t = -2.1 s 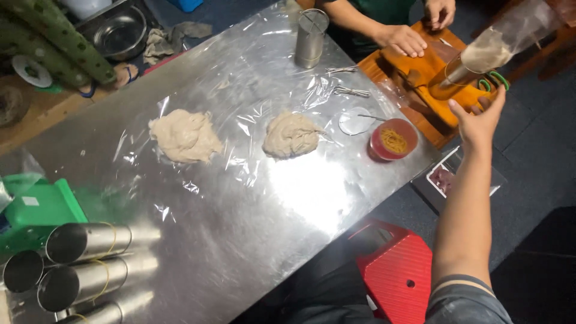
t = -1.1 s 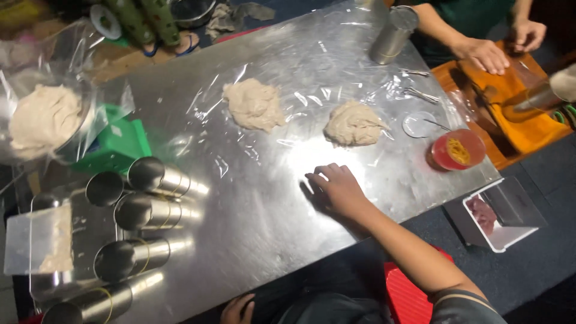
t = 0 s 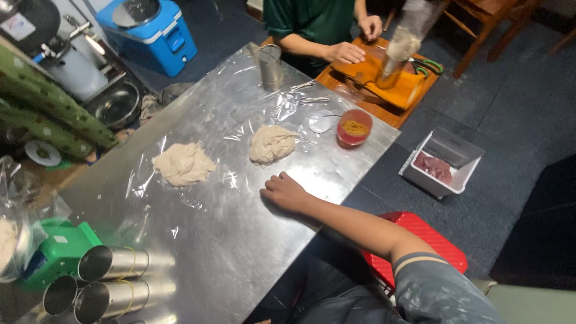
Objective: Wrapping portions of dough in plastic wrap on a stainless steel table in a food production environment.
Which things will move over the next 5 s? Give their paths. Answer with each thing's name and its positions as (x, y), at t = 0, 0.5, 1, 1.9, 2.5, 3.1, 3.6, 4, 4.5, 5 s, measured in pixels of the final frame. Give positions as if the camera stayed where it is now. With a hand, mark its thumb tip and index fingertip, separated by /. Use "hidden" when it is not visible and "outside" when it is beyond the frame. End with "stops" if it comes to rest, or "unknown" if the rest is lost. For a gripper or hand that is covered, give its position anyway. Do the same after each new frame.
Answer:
dough portion with clear plastic wrap: (273, 144) (273, 144) (268, 141) (253, 190) (257, 191) (259, 189) (258, 190) (259, 190) (238, 232) (222, 267)
left hand: (265, 313)/(268, 304) outside outside (214, 267)/(233, 261) (223, 228)/(229, 228) (217, 225)/(217, 224) (217, 226)/(220, 222) (218, 220)/(223, 215) (187, 266)/(194, 259) (177, 312)/(181, 305)
right hand: (265, 201)/(262, 191) (272, 188)/(271, 187) (265, 178)/(270, 180) (247, 244)/(245, 245) (294, 138)/(305, 128) (292, 134)/(300, 123) (284, 138)/(293, 140) (289, 127)/(293, 127) (280, 153)/(286, 157) (272, 200)/(278, 203)

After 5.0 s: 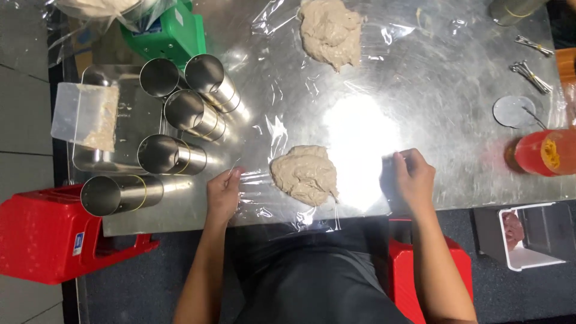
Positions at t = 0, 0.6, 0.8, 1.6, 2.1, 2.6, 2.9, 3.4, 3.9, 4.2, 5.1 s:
dough portion with clear plastic wrap: (304, 175) (303, 174) (305, 174) (307, 175) (307, 176) (308, 177) (316, 179) (306, 175) (307, 174) (317, 175) (320, 184)
left hand: (237, 173)/(242, 169) (230, 185)/(227, 192) (261, 148)/(264, 139) (294, 123)/(294, 123) (299, 124)/(301, 116) (303, 126)/(303, 127) (307, 164)/(307, 164) (308, 194)/(309, 186) (301, 194)/(313, 190) (296, 193)/(312, 188) (299, 188)/(306, 195)
right hand: (393, 154)/(394, 161) (397, 208)/(398, 214) (353, 238)/(354, 240) (322, 223)/(307, 232) (320, 223)/(309, 231) (314, 221)/(304, 232) (316, 202)/(302, 212) (309, 188)/(304, 208) (310, 188)/(306, 206) (316, 202)/(298, 194) (323, 181)/(319, 179)

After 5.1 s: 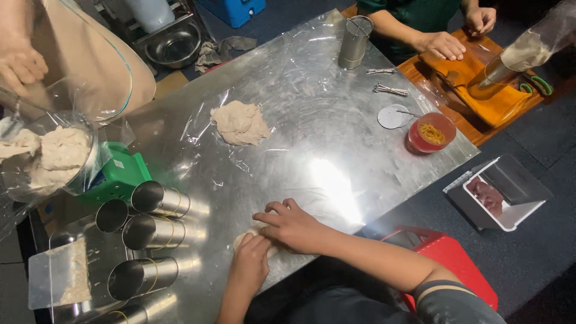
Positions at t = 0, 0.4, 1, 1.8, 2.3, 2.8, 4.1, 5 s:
dough portion with clear plastic wrap: (265, 237) (262, 239) (276, 231) (270, 234) (273, 232) (282, 229) (276, 235) (264, 247)
left hand: (261, 248)/(269, 251) (261, 257)/(256, 248) (233, 258)/(235, 256) (215, 285)/(212, 291) (243, 275)/(225, 272) (278, 232)/(272, 225) (252, 251)/(252, 253) (228, 262)/(232, 263)
right hand: (275, 233)/(270, 233) (273, 229)/(276, 232) (272, 221)/(280, 221) (284, 222)/(291, 219) (286, 220)/(293, 216) (289, 222)/(297, 215) (324, 214)/(323, 206) (313, 217)/(304, 206)

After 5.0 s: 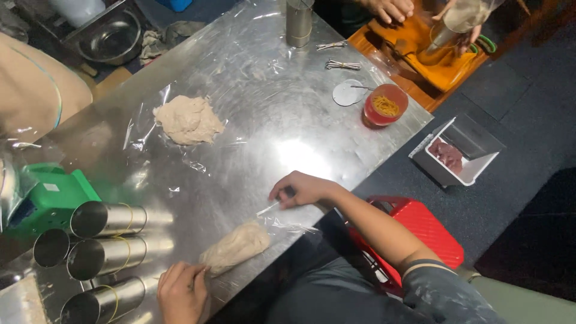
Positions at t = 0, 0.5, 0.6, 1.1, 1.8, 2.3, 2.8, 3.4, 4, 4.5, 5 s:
dough portion with clear plastic wrap: (236, 248) (230, 236) (230, 239) (230, 238) (222, 249) (223, 250) (221, 252) (228, 236) (225, 243) (236, 239) (239, 237)
left hand: (200, 270)/(204, 270) (204, 267)/(207, 270) (202, 268)/(207, 269) (201, 265)/(205, 266) (204, 266)/(204, 269) (207, 282)/(194, 270) (172, 299)/(179, 297) (258, 287)/(265, 295) (223, 267)/(214, 256) (192, 249)/(195, 225) (166, 226)/(169, 228)
right hand: (282, 208)/(271, 198) (278, 175)/(282, 159) (283, 170)/(286, 153) (285, 171)/(287, 170) (255, 240)/(240, 234) (262, 209)/(256, 207) (267, 194)/(265, 193) (206, 167)/(211, 162) (233, 246)/(233, 222) (283, 261)/(279, 242) (291, 258)/(298, 254)

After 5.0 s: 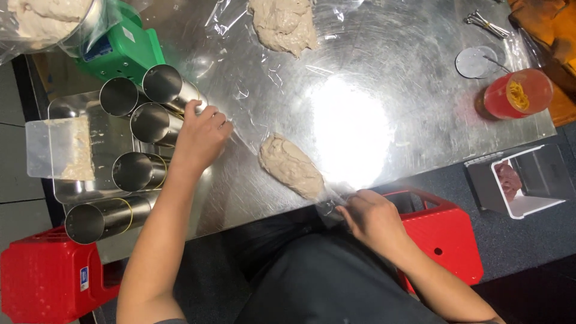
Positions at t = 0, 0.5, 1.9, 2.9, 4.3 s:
dough portion with clear plastic wrap: (292, 167) (283, 164) (292, 145) (292, 152) (300, 160)
left hand: (223, 126)/(225, 129) (214, 105)/(222, 108) (204, 159)/(193, 161) (208, 186)/(203, 190) (193, 176)/(195, 176)
right hand: (338, 211)/(345, 210) (331, 222)/(342, 225) (354, 153)/(357, 154) (360, 131)/(363, 131) (348, 111)/(358, 112)

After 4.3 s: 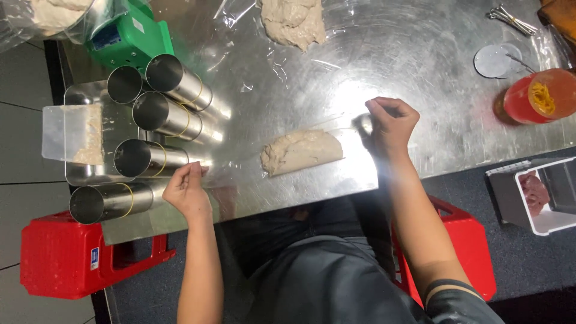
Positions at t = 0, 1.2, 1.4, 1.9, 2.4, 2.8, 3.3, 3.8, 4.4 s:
left hand: (196, 164)/(198, 163) (201, 197)/(197, 201) (241, 181)/(223, 163) (280, 141)/(281, 139) (280, 155)/(281, 158) (277, 167)/(282, 170) (281, 167)/(282, 162) (284, 168)/(286, 162) (283, 157)/(289, 167)
right hand: (352, 102)/(363, 103) (360, 111)/(374, 115) (363, 107)/(376, 110) (363, 105)/(374, 107) (330, 196)/(345, 135) (290, 162)/(294, 157) (288, 161)/(295, 159) (299, 158)/(301, 158) (309, 149)/(304, 158)

